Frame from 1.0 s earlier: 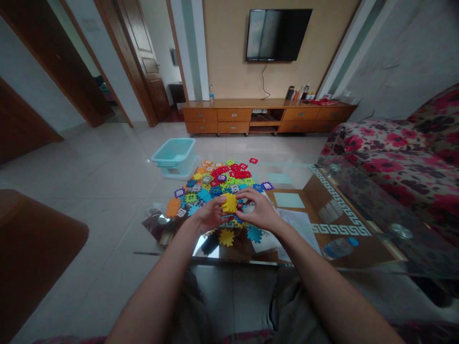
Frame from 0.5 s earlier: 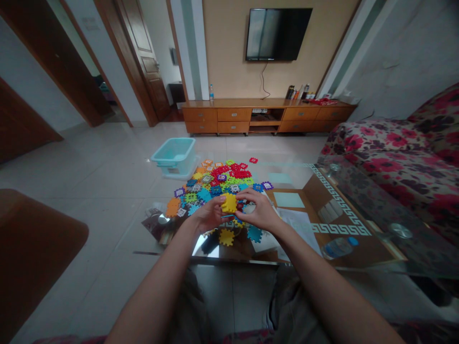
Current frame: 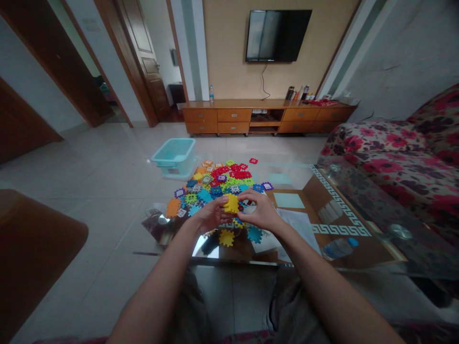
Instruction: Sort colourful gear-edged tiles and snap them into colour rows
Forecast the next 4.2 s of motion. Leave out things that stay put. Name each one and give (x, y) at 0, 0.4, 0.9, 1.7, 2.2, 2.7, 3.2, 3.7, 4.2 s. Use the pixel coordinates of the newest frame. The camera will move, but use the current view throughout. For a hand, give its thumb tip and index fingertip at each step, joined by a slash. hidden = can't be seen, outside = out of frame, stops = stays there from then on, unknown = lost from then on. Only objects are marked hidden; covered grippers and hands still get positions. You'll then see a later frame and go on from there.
left hand: (229, 199)/(233, 201) (229, 196)/(232, 198) (236, 201)/(235, 206) (236, 204)/(233, 207) (236, 204)/(234, 207) (237, 209)/(236, 212) stops

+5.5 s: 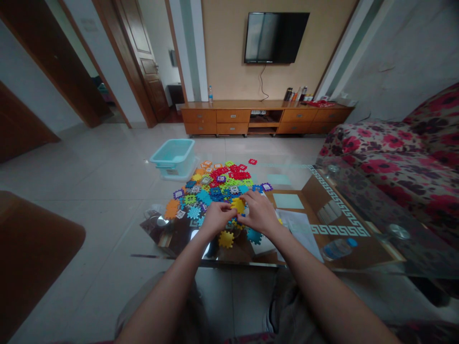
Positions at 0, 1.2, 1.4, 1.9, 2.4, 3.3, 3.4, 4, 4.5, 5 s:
stack of yellow gear tiles: (238, 205) (310, 226) (313, 228) (313, 229) (313, 228) stops
left hand: (236, 211)/(236, 215) (241, 212)/(240, 211) (242, 213)/(240, 211) (242, 216)/(242, 211) (243, 217)/(243, 212) (244, 220)/(243, 213) stops
right hand: (239, 213)/(240, 202) (313, 235)/(305, 220) (316, 236)/(308, 222) (317, 236)/(307, 224) (318, 237)/(307, 222) (318, 237)/(306, 222) (318, 236)/(306, 222) (322, 238)/(308, 218) (303, 223)/(306, 214) (301, 224)/(311, 215)

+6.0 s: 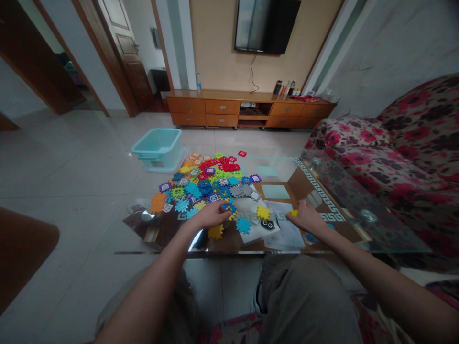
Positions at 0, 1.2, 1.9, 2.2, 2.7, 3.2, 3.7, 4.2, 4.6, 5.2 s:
yellow gear tile: (263, 213) (263, 213) (263, 213) (263, 213) (263, 213) (263, 213) (263, 213) (263, 213) (262, 212) (237, 207)
right hand: (288, 213)/(298, 204) (293, 217)/(292, 204) (299, 226)/(287, 211) (298, 225)/(287, 211) (298, 225)/(288, 211) (299, 225)/(289, 212) (298, 226)/(287, 209) (267, 214)/(263, 200) (264, 218)/(259, 202) (235, 214)/(228, 194)

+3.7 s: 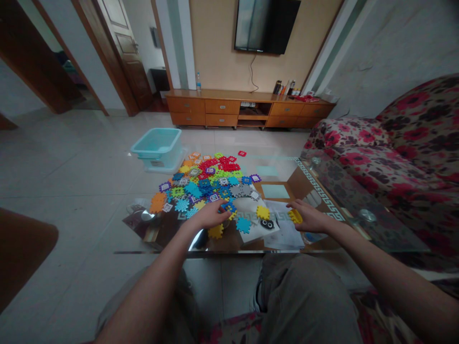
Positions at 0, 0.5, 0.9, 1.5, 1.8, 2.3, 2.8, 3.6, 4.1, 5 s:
yellow gear tile: (263, 212) (263, 212) (261, 212) (238, 206) (229, 197) (220, 190) (223, 193) (224, 195) (234, 201) (236, 201)
yellow gear tile: hidden hidden hidden hidden hidden (262, 212) (259, 212) (253, 209) (237, 202) (237, 201)
left hand: (231, 213)/(230, 204) (223, 205)/(224, 200) (213, 197)/(216, 195) (237, 204)/(236, 209) (231, 198)/(230, 199) (221, 189)/(217, 191) (217, 190)/(220, 190) (217, 192)/(218, 193) (234, 197)/(229, 199) (239, 207)/(230, 202)
right hand: (298, 225)/(287, 208) (267, 213)/(263, 200) (263, 218)/(258, 202) (235, 214)/(228, 194) (247, 201)/(245, 182) (263, 222)/(261, 205) (260, 217)/(259, 206) (252, 216)/(253, 206) (240, 209)/(234, 193) (238, 211)/(232, 192)

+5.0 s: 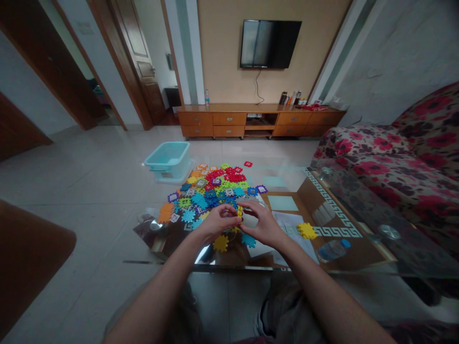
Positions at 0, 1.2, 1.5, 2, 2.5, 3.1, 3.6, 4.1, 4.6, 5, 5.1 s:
yellow gear tile: (221, 243) (221, 243) (221, 243) (221, 243) (221, 243) (222, 243) (222, 244) (226, 225) (229, 217) (237, 214) (238, 215)
left hand: (243, 220)/(235, 214) (240, 214)/(236, 210) (239, 213)/(235, 207) (240, 214)/(235, 209) (239, 213)/(235, 209) (224, 242)/(223, 231) (219, 255)/(224, 237) (232, 227)/(231, 227) (233, 220)/(233, 207) (240, 217)/(241, 213) (240, 218)/(240, 215)
right hand: (242, 224)/(236, 205) (240, 226)/(233, 206) (241, 225)/(237, 206) (240, 226)/(237, 209) (241, 226)/(239, 210) (250, 220)/(249, 204) (249, 222)/(247, 207) stops

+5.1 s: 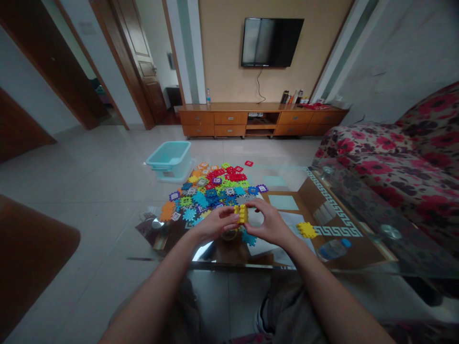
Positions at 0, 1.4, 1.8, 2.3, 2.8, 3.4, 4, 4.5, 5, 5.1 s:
yellow gear tile: (245, 214) (238, 220) stops
right hand: (247, 223)/(244, 207) (242, 230)/(237, 214) stops

